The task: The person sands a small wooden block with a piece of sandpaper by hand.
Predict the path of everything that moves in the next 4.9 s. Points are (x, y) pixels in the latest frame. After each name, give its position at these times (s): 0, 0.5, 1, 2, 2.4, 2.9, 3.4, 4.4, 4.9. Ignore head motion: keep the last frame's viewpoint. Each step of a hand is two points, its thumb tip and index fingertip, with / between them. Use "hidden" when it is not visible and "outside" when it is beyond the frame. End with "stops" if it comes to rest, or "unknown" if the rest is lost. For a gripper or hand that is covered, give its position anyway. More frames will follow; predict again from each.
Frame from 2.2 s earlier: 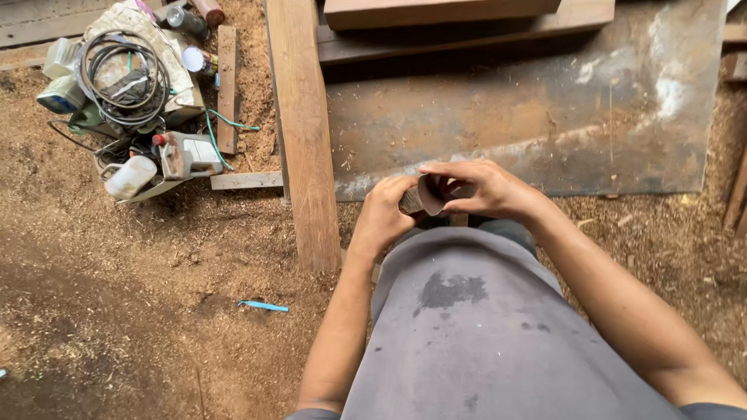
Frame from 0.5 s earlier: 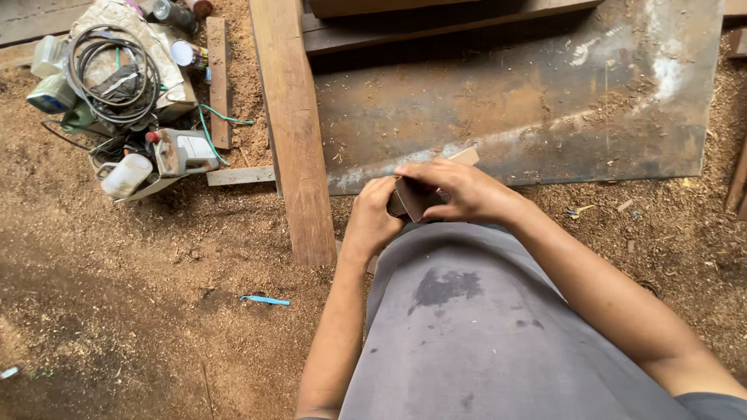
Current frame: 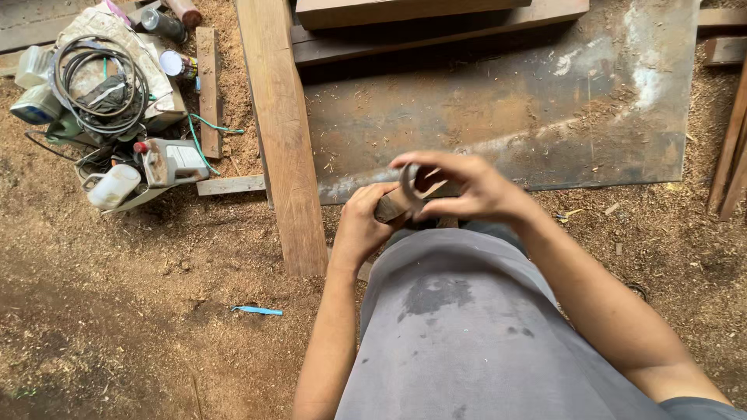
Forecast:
wooden block: (403, 198) (419, 173) (434, 173) (428, 173) (442, 189) (451, 198) (455, 188) (453, 163) (461, 175)
piece of dark sandpaper: (412, 184) (450, 158) (448, 156) (498, 131) (455, 164) (468, 186) (476, 164) (488, 158) (462, 142)
left hand: (405, 218)/(397, 184) (422, 188)/(404, 156) (446, 184)/(431, 149) (453, 176)/(422, 156) (465, 191)/(454, 136) (479, 203)/(459, 161) (491, 181)/(463, 145) (481, 169)/(451, 137) (489, 167)/(471, 131)
right hand: (422, 216)/(400, 162) (453, 184)/(446, 138) (464, 177)/(444, 150) (510, 148)/(503, 138) (454, 196)/(441, 180) (463, 223)/(453, 198) (474, 187)/(457, 180) (499, 176)/(489, 162) (469, 170)/(458, 160)

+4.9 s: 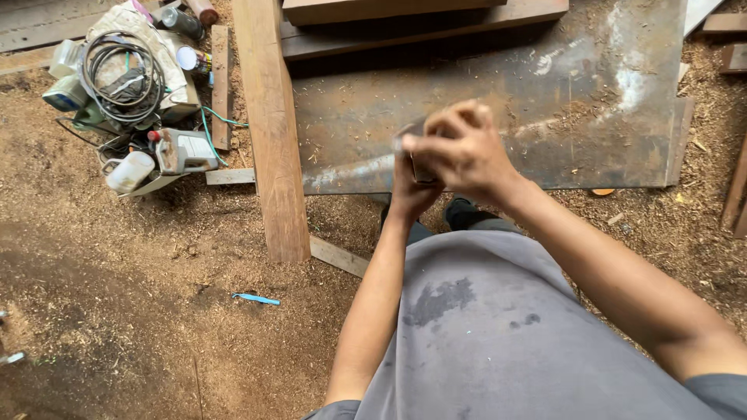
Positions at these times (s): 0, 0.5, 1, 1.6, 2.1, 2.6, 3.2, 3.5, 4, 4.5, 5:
wooden block: (420, 170) (411, 170) (418, 162) (414, 158) (417, 163) (423, 163) (416, 168) (411, 169) (421, 177) (417, 168) (436, 157)
piece of dark sandpaper: (413, 138) (415, 168) (410, 191) (396, 183) (401, 108) (412, 95) (422, 167) (415, 157) (416, 140) (414, 133) (401, 168)
left hand: (450, 164)/(428, 128) (455, 176)/(417, 141) (447, 190)/(419, 140) (441, 177)/(415, 137) (436, 179)/(413, 135) (438, 182)/(422, 134) (440, 180)/(420, 136) (438, 183)/(417, 136) (444, 189)/(425, 143) (431, 190)/(429, 138) (442, 187)/(437, 141)
right hand: (420, 166)/(408, 154) (422, 186)/(403, 177) (419, 199)/(396, 188) (398, 195)/(382, 185) (406, 119)/(403, 110) (414, 107)/(417, 109) (415, 181)/(414, 155) (409, 174)/(404, 150) (405, 169)/(390, 148) (410, 153)/(392, 132) (403, 173)/(382, 160)

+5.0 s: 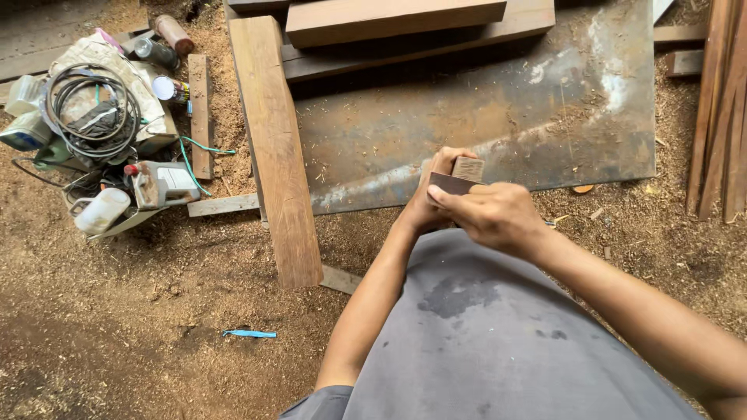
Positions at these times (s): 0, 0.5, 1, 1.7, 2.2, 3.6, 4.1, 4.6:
wooden block: (467, 173) (463, 167) (458, 177) (447, 171) (445, 180) (446, 179) (457, 169) (436, 175)
piece of dark sandpaper: (451, 186) (440, 176) (496, 85) (463, 95) (444, 140) (445, 139) (441, 175) (446, 158)
left hand: (475, 202)/(468, 157) (476, 189)/(466, 154) (467, 199)/(463, 155) (459, 193)/(454, 147) (458, 199)/(445, 146) (467, 198)/(455, 151) (475, 198)/(458, 154) (465, 195)/(433, 145)
right hand: (452, 190)/(432, 180) (441, 191)/(422, 173) (490, 102)/(481, 105) (455, 131)/(445, 121) (436, 162)/(425, 149) (436, 165)/(428, 151) (434, 187)/(424, 167) (429, 182)/(427, 157)

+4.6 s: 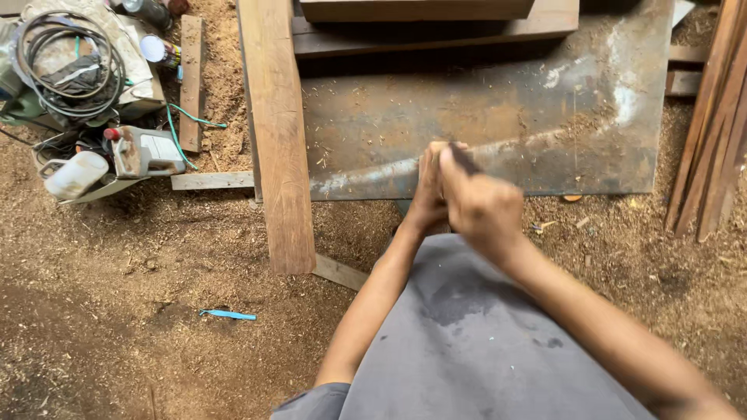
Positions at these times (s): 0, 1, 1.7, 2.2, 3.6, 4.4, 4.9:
wooden block: (445, 175) (456, 146) (457, 162) (456, 160) (455, 152) (449, 162) (436, 160)
piece of dark sandpaper: (463, 159) (460, 165) (456, 176) (448, 180) (478, 132) (460, 141) (440, 139)
left hand: (470, 198)/(446, 144) (472, 180)/(455, 135) (467, 195)/(463, 149) (469, 191)/(463, 135) (463, 154)/(460, 129) (470, 174)/(478, 144) (466, 171)/(466, 138)
right hand: (443, 181)/(444, 155) (445, 182)/(440, 158) (448, 180)/(435, 159) (440, 199)/(428, 180) (471, 150)/(465, 121) (460, 159)/(451, 134) (451, 157)/(440, 135)

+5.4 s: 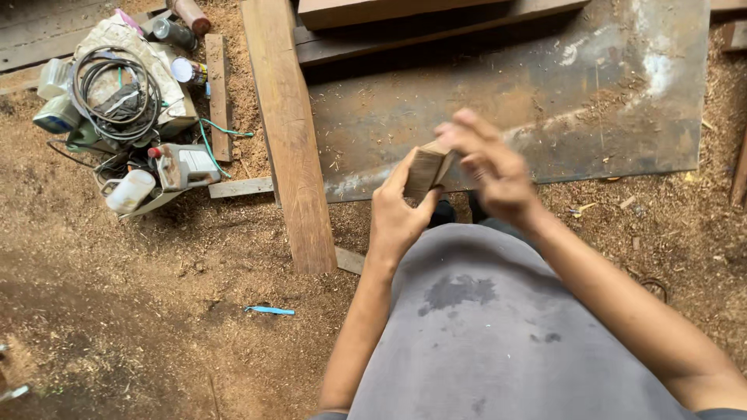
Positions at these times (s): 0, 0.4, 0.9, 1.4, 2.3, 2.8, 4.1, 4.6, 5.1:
wooden block: (427, 171) (440, 176) (440, 175) (434, 184) (441, 153) (449, 161) (454, 165) (416, 177) (416, 181)
piece of dark sandpaper: (448, 161) (421, 191) (421, 202) (439, 164) (436, 170) (447, 149) (432, 216) (413, 165) (409, 185)
left hand: (439, 187)/(416, 143) (432, 211)/(414, 199) (434, 219)/(414, 185) (438, 210)/(414, 189) (442, 176)/(423, 171) (453, 183)/(428, 170) (454, 204)/(434, 184) (413, 206)/(392, 187) (413, 207)/(397, 189)
right hand: (465, 161)/(446, 140) (432, 193)/(411, 179) (444, 210)/(420, 200) (447, 163)/(431, 155) (460, 173)/(436, 167) (457, 146)/(438, 144) (460, 218)/(435, 212) (419, 171)/(401, 159) (422, 210)/(394, 162)

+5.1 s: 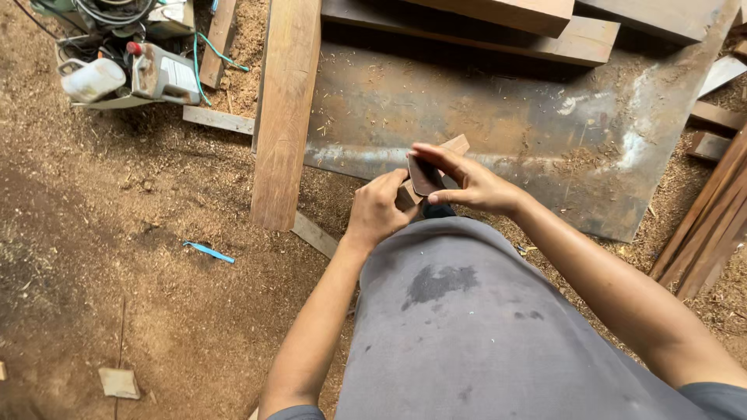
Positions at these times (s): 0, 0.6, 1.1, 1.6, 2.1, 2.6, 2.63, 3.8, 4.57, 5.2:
wooden block: (430, 173) (433, 162) (434, 163) (431, 165) (443, 158) (449, 152) (439, 160) (432, 165) stops
piece of dark sandpaper: (424, 175) (416, 167) (416, 173) (450, 162) (407, 174) (418, 173) (431, 166) (447, 162) stops
left hand: (419, 198)/(409, 175) (398, 183)/(394, 159) (397, 189)/(395, 161) (396, 189)/(394, 162) (396, 184)/(394, 159) (412, 190)/(403, 165) (410, 190)/(404, 165) (401, 190)/(405, 163) (408, 191)/(408, 165) (415, 185)/(409, 162)
right hand: (430, 203)/(415, 148) (422, 192)/(411, 140) (423, 196)/(413, 151) (445, 180)/(442, 131) (415, 200)/(408, 147) (423, 199)/(417, 146) (429, 193)/(426, 141) (442, 181)/(433, 139) (435, 191)/(430, 139) (439, 184)/(427, 139)

